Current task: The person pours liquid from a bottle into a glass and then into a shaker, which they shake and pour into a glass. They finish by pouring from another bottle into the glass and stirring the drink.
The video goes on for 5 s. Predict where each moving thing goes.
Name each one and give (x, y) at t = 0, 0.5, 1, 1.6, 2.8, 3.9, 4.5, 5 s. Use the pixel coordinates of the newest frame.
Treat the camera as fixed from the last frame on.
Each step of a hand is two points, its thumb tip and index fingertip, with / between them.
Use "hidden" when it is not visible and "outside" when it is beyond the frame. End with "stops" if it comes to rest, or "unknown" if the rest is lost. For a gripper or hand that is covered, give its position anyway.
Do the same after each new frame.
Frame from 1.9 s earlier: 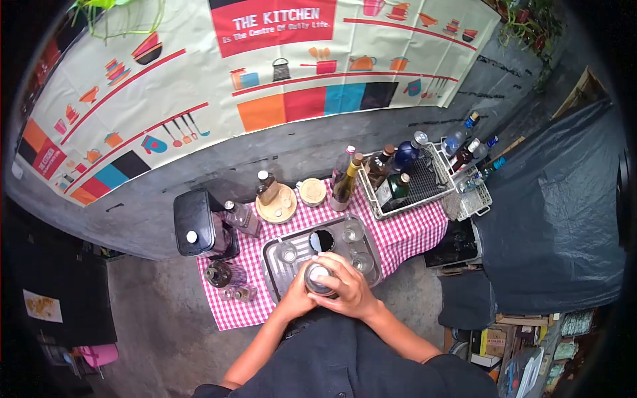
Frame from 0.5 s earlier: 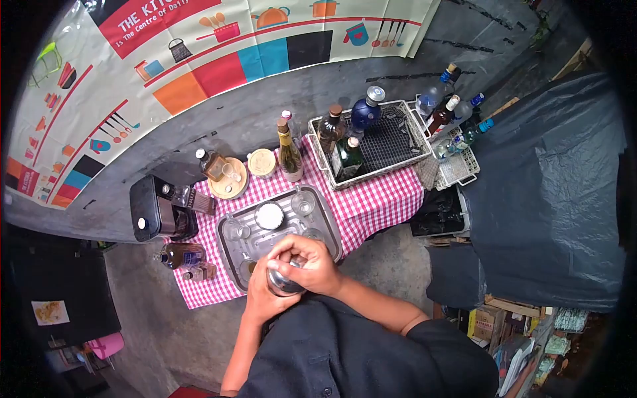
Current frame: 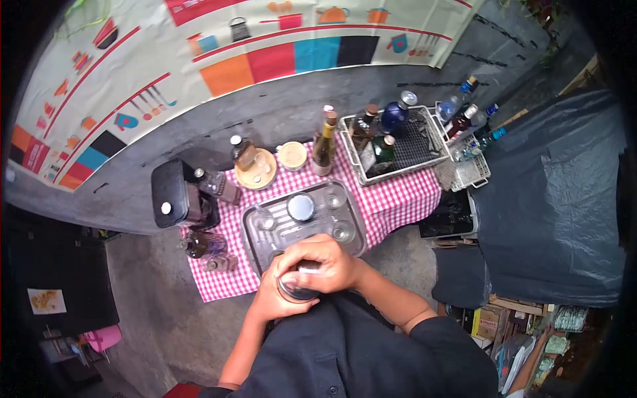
steel cocktail shaker: (297, 286) (248, 281) (290, 267) (311, 251) (281, 244) (229, 218) (235, 220) (237, 221)
small steel shaker cap: (309, 267) (249, 279) (348, 219) (387, 195) stops
left hand: (317, 301)/(301, 254) (264, 300)/(247, 260) (297, 289)/(284, 247) (334, 266)/(300, 235) (278, 272)/(273, 222) (221, 230)/(244, 202) (223, 231)/(250, 211) (226, 232)/(253, 213)
right hand: (288, 283)/(279, 271) (251, 295)/(248, 269) (339, 234)/(343, 209) (384, 201)/(389, 189) (267, 266)/(296, 230) (271, 272)/(291, 243) (274, 273)/(286, 243) (274, 272)/(281, 245)

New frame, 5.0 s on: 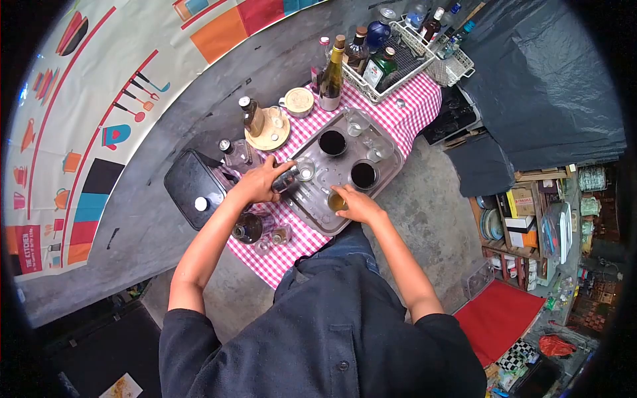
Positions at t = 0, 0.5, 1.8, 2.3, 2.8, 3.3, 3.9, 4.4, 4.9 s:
steel cocktail shaker: (283, 179) (283, 178) (286, 178) (285, 177) (286, 175) (288, 176) (291, 177) stops
left hand: (274, 197)/(296, 162) (274, 197)/(297, 161) (274, 197)/(300, 162) (272, 194)/(300, 160) (271, 192)/(302, 158) (272, 193)/(304, 160) (276, 196)/(307, 164) (278, 191)/(310, 161) (280, 190)/(312, 160)

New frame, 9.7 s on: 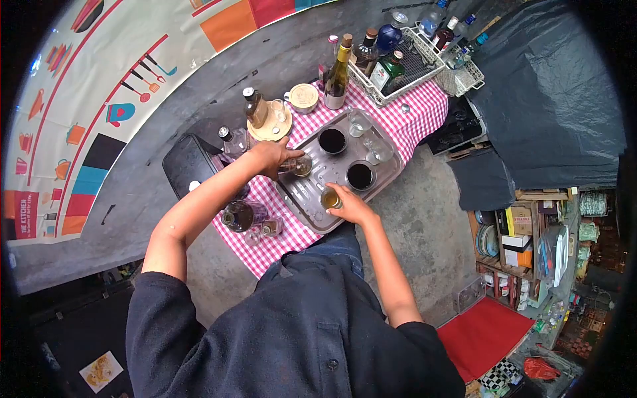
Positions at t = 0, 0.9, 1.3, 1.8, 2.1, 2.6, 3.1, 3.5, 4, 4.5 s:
left hand: (270, 182)/(304, 154) (269, 182)/(303, 155) (266, 185)/(299, 157) (269, 178)/(302, 152) (271, 187)/(305, 158) (272, 184)/(305, 156) (271, 182)/(304, 155) (274, 184)/(307, 158) (282, 190)/(301, 157) (293, 189)/(293, 156)
right hand: (329, 213)/(328, 183) (329, 214)/(327, 183) (329, 214)/(327, 182) (329, 213)/(327, 182) (329, 213)/(327, 182) (329, 213)/(327, 182) (329, 214)/(327, 183) (329, 214)/(327, 180) (332, 210)/(326, 176) (338, 207)/(315, 180)

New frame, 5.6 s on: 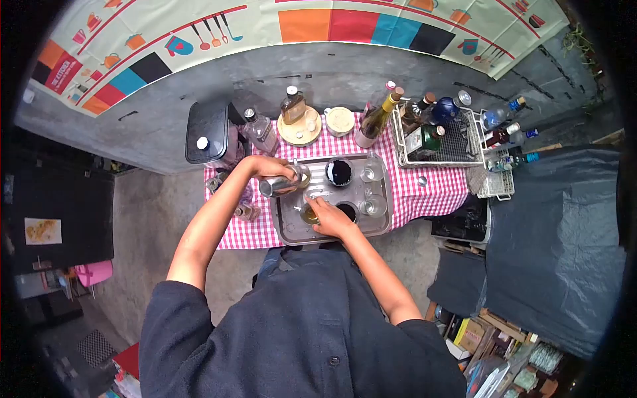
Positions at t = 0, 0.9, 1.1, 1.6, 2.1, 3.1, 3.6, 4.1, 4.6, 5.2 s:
steel cocktail shaker: (281, 183) (277, 183) (279, 182) (286, 177) (285, 178) (277, 196) (285, 226) (331, 225) (355, 221) (381, 218)
small steel shaker cap: (422, 181) (422, 181) (422, 181) (422, 181) (422, 181) (422, 181) (422, 181) (422, 181) (418, 181) (402, 198)
left hand: (295, 179)/(290, 181) (290, 182)/(293, 174) (293, 181)/(294, 178) (302, 169)/(298, 178) (301, 172)/(296, 182) (285, 213)/(266, 181) (292, 246)/(279, 206) (338, 249)/(323, 208) (367, 243)/(346, 206) (386, 241)/(378, 198)
right hand: (315, 228)/(309, 198) (315, 230)/(316, 195) (316, 228)/(316, 193) (315, 228)/(311, 192) (315, 225)/(309, 190) (331, 226)/(336, 193) (323, 240)/(329, 212) (388, 211)/(393, 193) (414, 184)/(423, 172) (404, 206)/(397, 188)

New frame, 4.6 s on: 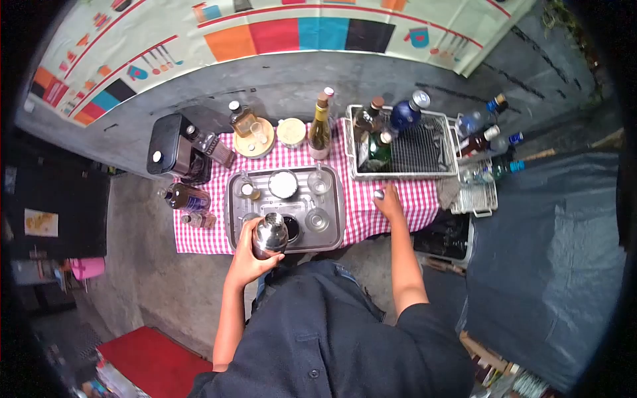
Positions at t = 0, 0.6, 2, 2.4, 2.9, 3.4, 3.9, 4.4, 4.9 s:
steel cocktail shaker: (270, 235) (294, 233) (165, 253) (185, 240) (231, 234) (271, 235) (287, 241) (306, 218) (350, 227)
small steel shaker cap: (378, 194) (322, 214) (175, 242) (198, 234) (256, 227) (290, 216) (306, 228) (323, 200) (378, 209)
left hand: (282, 258)/(262, 219) (297, 259)/(291, 213) (159, 264)/(190, 231) (190, 265)/(193, 218) (242, 259)/(208, 198) (277, 268)/(266, 193) (289, 271)/(290, 223) (316, 244)/(281, 195) (344, 250)/(326, 210)
right hand: (373, 198)/(384, 185) (320, 222)/(316, 203) (174, 257)/(168, 234) (192, 251)/(186, 225) (220, 258)/(234, 204) (286, 230)/(281, 203) (300, 231)/(305, 220) (314, 233)/(307, 189) (357, 233)/(357, 200)

